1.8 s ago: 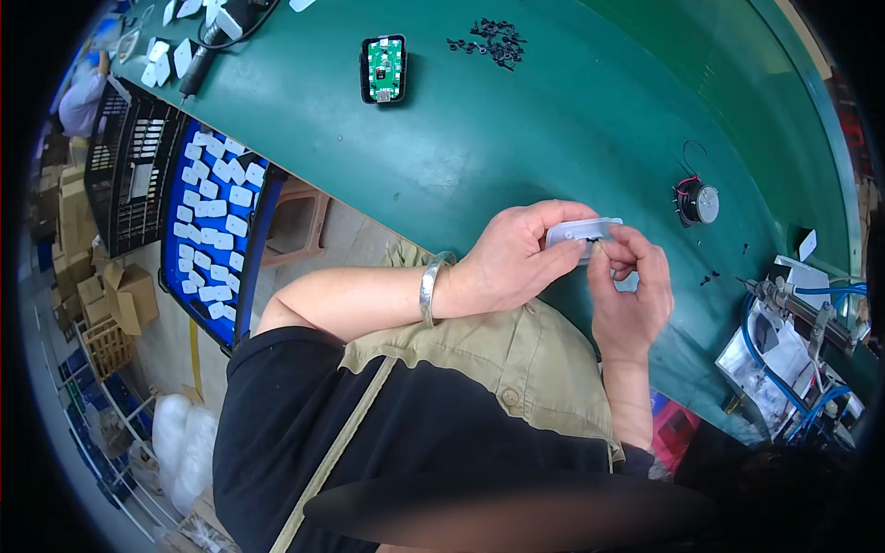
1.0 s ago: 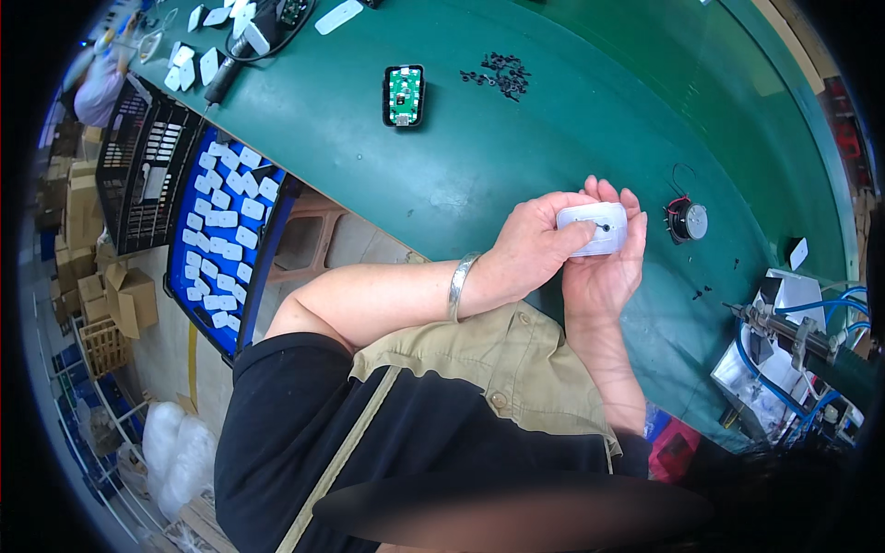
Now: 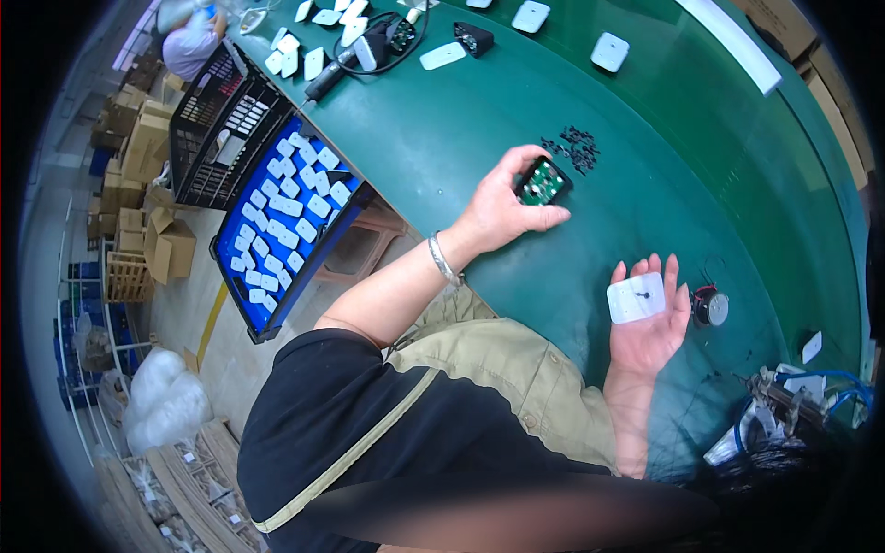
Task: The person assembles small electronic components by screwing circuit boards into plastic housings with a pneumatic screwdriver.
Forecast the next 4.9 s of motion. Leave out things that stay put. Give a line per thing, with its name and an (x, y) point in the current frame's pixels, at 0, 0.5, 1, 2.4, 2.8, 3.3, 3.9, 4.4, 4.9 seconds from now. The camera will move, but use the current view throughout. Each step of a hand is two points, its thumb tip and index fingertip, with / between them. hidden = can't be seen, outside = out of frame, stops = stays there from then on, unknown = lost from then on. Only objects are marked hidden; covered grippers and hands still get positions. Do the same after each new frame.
white plastic cover plate: (636, 297) (647, 300) (667, 297) (648, 302) (655, 316) (643, 322) (644, 324) (640, 330) (642, 334)
black housing with circuit board: (542, 184) (598, 255) (647, 284) (646, 291) (652, 305) (642, 310) (647, 308) (646, 314) (636, 320)
green pneumatic screwdriver: (819, 442) (819, 442) (819, 442) (819, 442) (819, 442) (819, 442) (819, 442) (819, 442) (839, 448)
small black button pin: (643, 294) (655, 297) hidden (654, 297) (662, 311) (651, 317) (649, 321) stops
left hand: (565, 206)/(553, 154) (596, 216)/(624, 226) (653, 311)/(673, 263) (650, 300)/(669, 267) (655, 316)/(675, 286) (645, 324)/(670, 293) (646, 331)/(670, 302) (642, 334)/(665, 307) (651, 337)/(664, 322)
right hand: (695, 289)/(682, 261) (710, 298)/(688, 269) (720, 313)/(678, 263) (656, 318)/(675, 285) (662, 332)/(683, 301) (651, 338)/(677, 302) (642, 339)/(674, 309) (639, 355)/(675, 322) unknown

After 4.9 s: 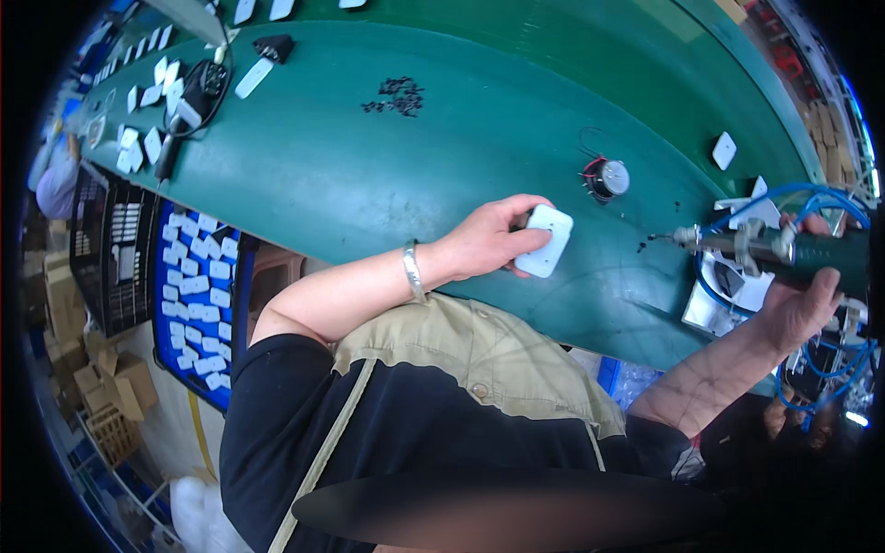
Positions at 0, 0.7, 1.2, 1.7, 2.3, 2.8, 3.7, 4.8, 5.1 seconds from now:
white plastic cover plate: (543, 241) (558, 263) (555, 264) (531, 237) (560, 241) (526, 220) (557, 243) (493, 21) (414, 9)
black housing with circuit board: (530, 229) (545, 253) (541, 253) (516, 228) (541, 240) (507, 214) (539, 238) (486, 26) (411, 15)
green pneumatic screwdriver: (824, 259) (767, 255) (754, 255) (760, 278) (750, 292) (755, 293) (730, 302) hidden hidden
small black button pin: (549, 229) hidden hidden (538, 227) (564, 229) (527, 209) (560, 232) hidden hidden
left hand: (553, 239)/(562, 218) (573, 261)/(575, 244) (573, 263)/(577, 246) (542, 235)/(551, 211) (560, 233)/(569, 216) (530, 217)/(532, 194) (561, 240)/(564, 222) (509, 13)/(490, 4) (357, 30)/(335, 8)
right hand: (834, 274)/(835, 225) (826, 304)/(841, 220) (801, 315)/(832, 222) (814, 335)/(837, 256) (814, 354)/(831, 277) (821, 344)/(848, 269) (798, 352)/(830, 261) (747, 157)/(766, 115) (657, 138)/(684, 104)

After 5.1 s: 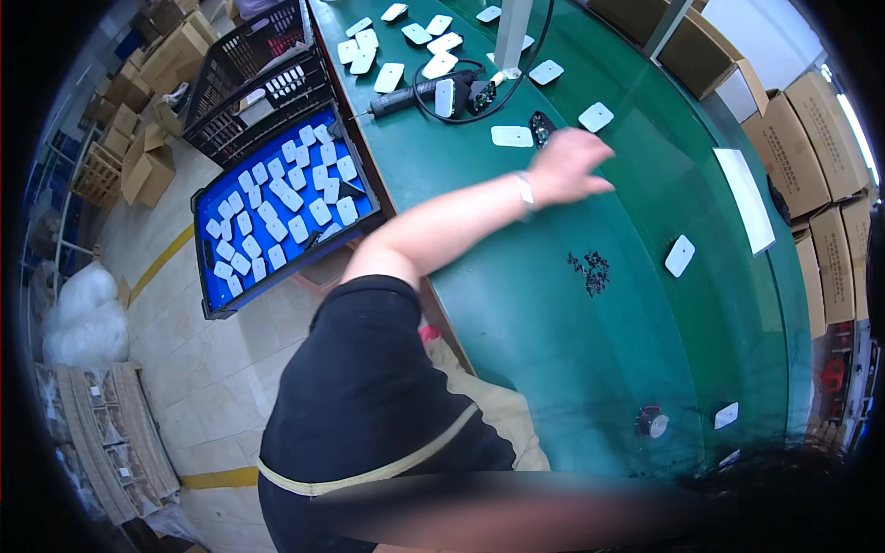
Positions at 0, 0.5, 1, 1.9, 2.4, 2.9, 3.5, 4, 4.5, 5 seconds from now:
white plastic cover plate: (512, 135) (513, 138) (522, 169) (527, 252) (533, 269) (554, 306) (553, 325) (552, 327) (587, 358) (603, 386)
black housing with circuit board: (542, 127) (542, 127) (551, 140) (561, 344) stops
small black button pin: hidden hidden hidden hidden hidden (566, 307) (559, 327) (558, 328) (592, 362) (611, 390)
left hand: (614, 189)/(617, 157) (520, 164)/(518, 127) (524, 180)/(530, 155) (530, 262)/(539, 245) (531, 282)/(546, 259) (549, 315)/(567, 287) (551, 335)/(571, 316) (556, 332)/(569, 323) (589, 351)/(602, 346) (605, 385)/(615, 370)
right hand: (712, 427)/(738, 416) (558, 191)/(590, 161) (564, 150)/(577, 137) (592, 314)/(597, 305) (578, 266)/(581, 264) (577, 313)/(583, 306) (574, 340)/(577, 330) (572, 346)/(573, 335) (640, 383)/(628, 337) (649, 398)/(636, 373)

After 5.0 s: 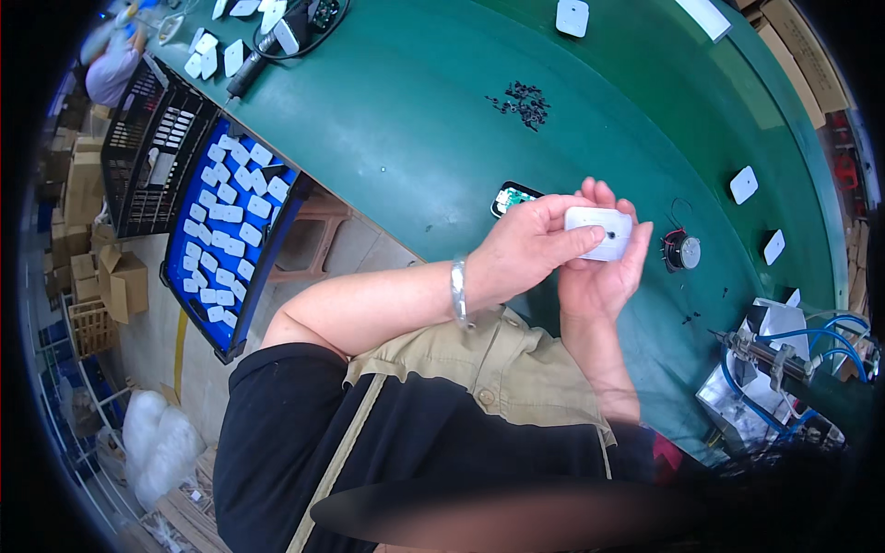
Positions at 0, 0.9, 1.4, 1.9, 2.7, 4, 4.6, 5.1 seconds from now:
green pneumatic screwdriver: (837, 394) (837, 394) (837, 394) (837, 394) (837, 394) (837, 394) (810, 408) (802, 403)
white plastic cover plate: (597, 234) (632, 248) (651, 247) (634, 255) (619, 258) (610, 269) (595, 264) (589, 264)
black housing with circuit board: (514, 200) (568, 215) (640, 238) (632, 236) (619, 248) (613, 268) (594, 263) (587, 264)
small black button pin: (610, 235) (640, 246) hidden hidden (625, 254) (615, 261) (601, 254) (594, 255)
left hand: (595, 231)/(602, 209) (573, 186)/(592, 200) (637, 264)/(656, 210) (626, 263)/(647, 208) (620, 264)/(642, 223) (617, 272)/(632, 241) (604, 264)/(617, 237) (596, 263)/(609, 239)
right hand: (664, 231)/(633, 203) (690, 243)/(661, 222) (689, 251)/(648, 202) (684, 249)/(636, 197) (637, 271)/(651, 229) (744, 508)/(781, 476) (827, 445)/(850, 393) (827, 442)/(851, 386)

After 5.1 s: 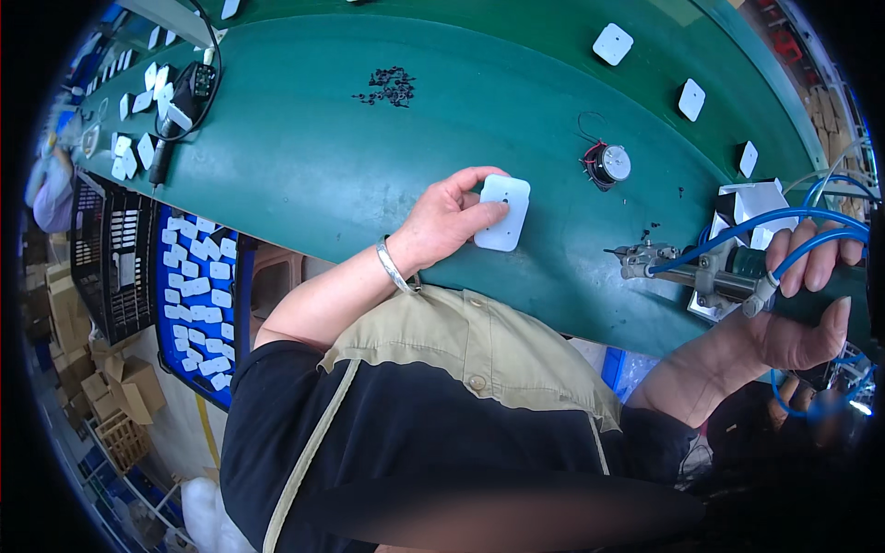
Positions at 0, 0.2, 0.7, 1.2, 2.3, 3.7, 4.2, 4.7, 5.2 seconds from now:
green pneumatic screwdriver: (795, 283) (803, 283) (794, 271) (786, 277) (781, 289) (785, 303) (785, 296) (783, 308) (784, 305)
white plastic cover plate: (502, 213) (508, 211) (516, 226) (562, 255) (533, 230) hidden (563, 229) (547, 212) (561, 224)
black housing with circuit board: (492, 213) (498, 211) (503, 222) (546, 244) (517, 221) hidden (546, 225) (528, 209) (542, 220)
small black button pin: (505, 202) (511, 202) (522, 215) (570, 244) (539, 217) hidden (567, 217) (549, 200) (564, 212)
left hand: (507, 209)/(516, 181) (511, 208)/(518, 181) (525, 224)/(533, 200) (577, 251)/(576, 235) (540, 227)/(549, 204) unknown

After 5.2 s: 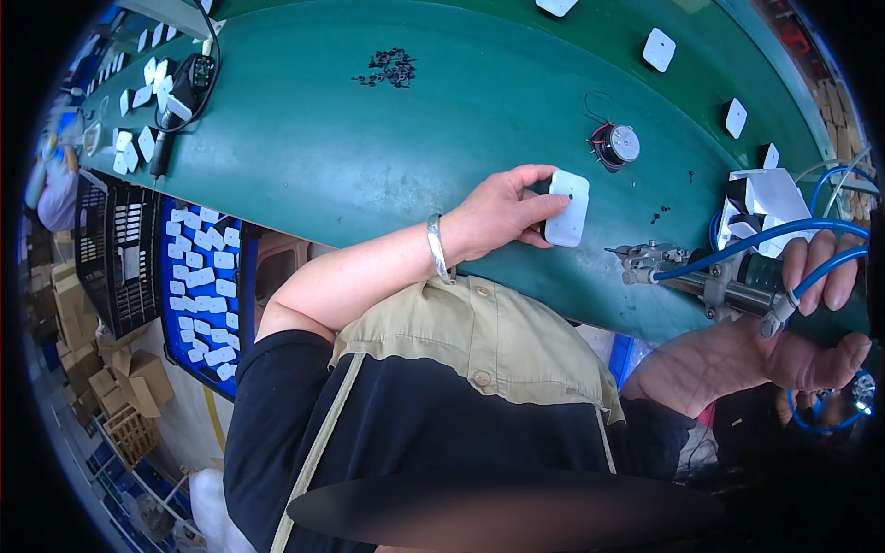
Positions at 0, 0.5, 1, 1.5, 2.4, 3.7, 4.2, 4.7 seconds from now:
green pneumatic screwdriver: (799, 297) (798, 305) (799, 290) (802, 305) (856, 324) (838, 299) (870, 290) hidden
white plastic cover plate: (567, 209) (564, 207) (568, 208) (570, 209) (558, 204) (547, 194) stops
black housing with circuit board: (548, 205) (546, 202) (549, 204) (552, 204) (545, 199) (537, 194) stops
small black button pin: (570, 196) (568, 196) (571, 197) (574, 198) hidden (550, 182) stops
left hand: (571, 200)/(573, 182) (571, 198)/(570, 180) (574, 200)/(575, 182) (574, 201)/(577, 184) (557, 198)/(563, 179) (550, 188)/(554, 174) stops

